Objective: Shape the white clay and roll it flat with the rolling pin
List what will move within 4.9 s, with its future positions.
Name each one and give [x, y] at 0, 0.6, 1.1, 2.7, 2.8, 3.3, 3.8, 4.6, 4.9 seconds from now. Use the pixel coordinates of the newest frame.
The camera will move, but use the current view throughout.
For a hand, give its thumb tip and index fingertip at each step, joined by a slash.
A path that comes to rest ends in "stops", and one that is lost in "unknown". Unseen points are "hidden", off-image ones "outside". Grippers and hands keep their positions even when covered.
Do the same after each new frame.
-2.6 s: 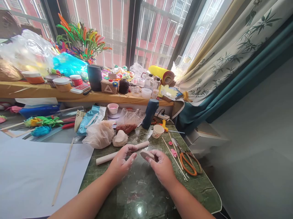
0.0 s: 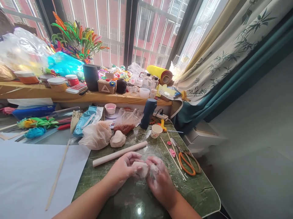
flattened white clay piece: [141, 168] [143, 164] [158, 147] hidden [148, 159] [144, 161] [143, 161] [186, 145] [148, 168]
left hand: [144, 166]/[141, 158] [141, 170]/[142, 159] [135, 155]/[136, 152] [135, 157]/[137, 155] [135, 156]/[136, 155] [134, 157]/[137, 156] [141, 170]/[141, 163] [136, 165]/[140, 157] [134, 162]/[138, 156]
right hand: [150, 173]/[146, 162] [146, 169]/[145, 161] [160, 153]/[160, 146] unknown

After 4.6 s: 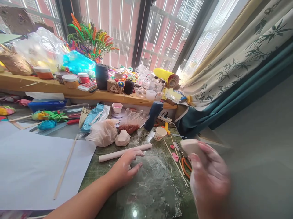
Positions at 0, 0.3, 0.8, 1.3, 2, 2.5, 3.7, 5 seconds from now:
flattened white clay piece: [193, 149] [152, 169] [155, 170] [150, 163] [150, 167] [149, 167] [147, 167] [149, 170]
left hand: [141, 165]/[145, 157] [138, 161]/[143, 156] [141, 164]/[144, 158] [143, 162]/[144, 156] [140, 156]/[142, 155] [145, 171]/[147, 164] [143, 173]/[151, 161] [143, 162]/[146, 160]
right hand: [189, 156]/[193, 146] [153, 172]/[149, 163] [153, 175]/[152, 163] [152, 166]/[151, 157] [148, 170]/[146, 163] [148, 171]/[148, 161] [154, 164]/[150, 160] [154, 163]/[148, 164]

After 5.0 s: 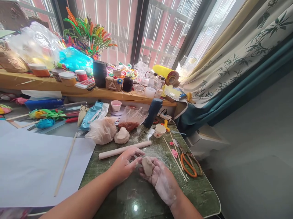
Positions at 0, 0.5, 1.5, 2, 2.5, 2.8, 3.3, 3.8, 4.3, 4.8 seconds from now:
flattened white clay piece: [147, 166] [169, 148] [148, 163] [149, 166] [148, 163] [148, 162] [146, 166] [174, 143] [149, 171] [156, 157]
left hand: [141, 159]/[144, 157] [138, 152]/[141, 154] [141, 156]/[143, 158] stops
right hand: [153, 159]/[146, 160] [167, 161]/[170, 152] [147, 167]/[146, 158] [147, 173]/[147, 161] unknown

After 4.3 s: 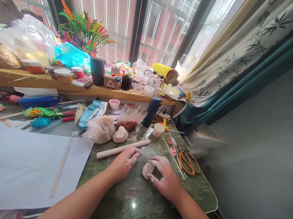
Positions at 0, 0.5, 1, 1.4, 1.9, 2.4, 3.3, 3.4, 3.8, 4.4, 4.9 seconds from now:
flattened white clay piece: [148, 170] [155, 156] [145, 160] [144, 161] [147, 162] [150, 162] [147, 154] [148, 155] [147, 152] [151, 156] [139, 149]
left hand: [140, 154]/[142, 156] [140, 154]/[142, 156] [139, 153]/[142, 155] [140, 153]/[142, 155] [144, 166]/[143, 159] [140, 157]/[141, 151] [138, 154]/[140, 153] [138, 153]/[140, 152] [138, 153]/[140, 152] [153, 162]/[154, 148] [148, 151]/[143, 146]
right hand: [151, 175]/[150, 163] [158, 151]/[153, 147] [150, 171]/[147, 158] [143, 167]/[141, 152] [143, 167]/[146, 154] [152, 156]/[146, 154] [148, 161]/[148, 149] [145, 160]/[148, 145] [149, 159]/[146, 147] [159, 157]/[151, 149] [160, 139]/[157, 133]

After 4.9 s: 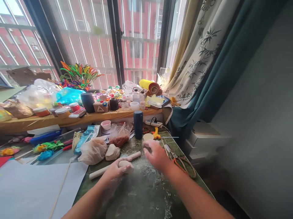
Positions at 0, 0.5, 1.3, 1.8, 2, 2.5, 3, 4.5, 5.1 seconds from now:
flattened white clay piece: [125, 164] [124, 164] [122, 163] [123, 163] [123, 164] [124, 162] [128, 170] [131, 177] [136, 172]
left hand: [131, 165]/[131, 161] [127, 162]/[129, 160] [120, 156]/[125, 157] [121, 156]/[126, 157] [121, 156]/[126, 157] [126, 160]/[129, 155] [132, 173]/[136, 160] [122, 157]/[124, 162] [123, 158]/[125, 162]

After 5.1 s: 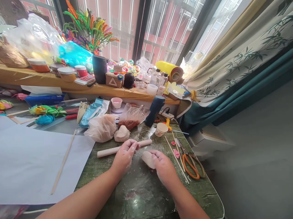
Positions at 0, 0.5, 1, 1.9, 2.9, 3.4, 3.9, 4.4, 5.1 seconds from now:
flattened white clay piece: [149, 159] [147, 160] [152, 159] hidden [152, 153] [145, 163] [147, 162] [148, 163] [145, 161]
left hand: [138, 143]/[139, 147] [147, 156]/[145, 151] [140, 146]/[141, 147] [140, 145]/[140, 149] [140, 146]/[140, 148] [140, 146]/[141, 148] [144, 174]/[149, 159] [150, 185]/[150, 161] [136, 170]/[144, 157]
right hand: [149, 155]/[147, 153] [145, 166]/[146, 151] [155, 171]/[152, 157] unknown

